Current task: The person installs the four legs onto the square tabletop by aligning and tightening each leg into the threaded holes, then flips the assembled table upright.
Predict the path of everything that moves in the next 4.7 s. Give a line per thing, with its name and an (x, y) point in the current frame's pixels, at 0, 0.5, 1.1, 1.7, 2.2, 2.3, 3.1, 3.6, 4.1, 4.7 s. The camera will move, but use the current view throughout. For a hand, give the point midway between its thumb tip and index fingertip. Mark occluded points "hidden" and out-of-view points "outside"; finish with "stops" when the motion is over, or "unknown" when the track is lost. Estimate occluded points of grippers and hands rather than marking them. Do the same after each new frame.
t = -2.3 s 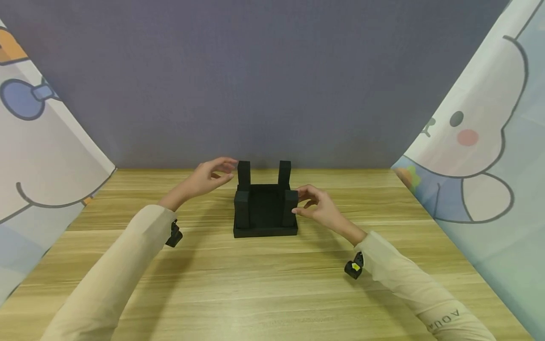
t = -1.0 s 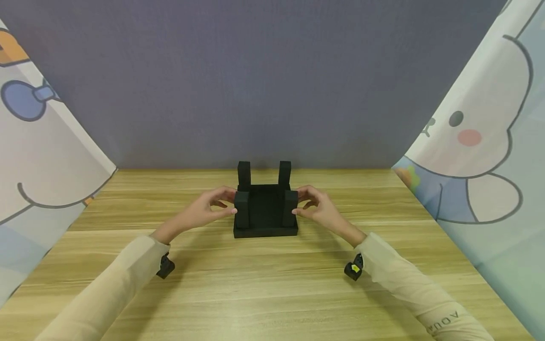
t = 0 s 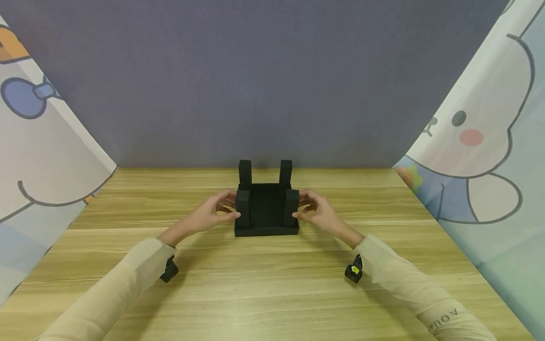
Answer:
black square table: (267, 208) (267, 208) (267, 207) (269, 208) (270, 210) (270, 211) (270, 207) (269, 202) (268, 198) (268, 195)
black table leg: (290, 207) (290, 203) (292, 195) (294, 191) (294, 187) (294, 186) (294, 178) (292, 172) (291, 167) (290, 162)
left hand: (237, 209) (236, 203) (235, 191) (237, 186) (236, 182) (236, 180) (235, 171) (235, 167) stops
right hand: (294, 209) (294, 203) (297, 192) (299, 186) (299, 181) (299, 179) (298, 170) (298, 171) (298, 177) (296, 171)

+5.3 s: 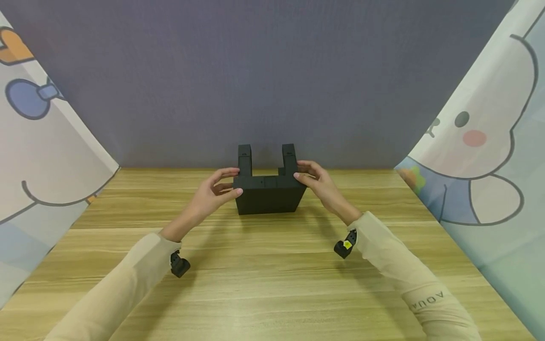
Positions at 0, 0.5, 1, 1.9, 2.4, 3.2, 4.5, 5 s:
left hand: (236, 181) (237, 186) (238, 185) (238, 178) (238, 177) (237, 173) (236, 162) (233, 166)
right hand: (296, 168) (296, 167) (298, 170) (299, 181) (299, 180) (300, 178) (302, 168) (302, 165)

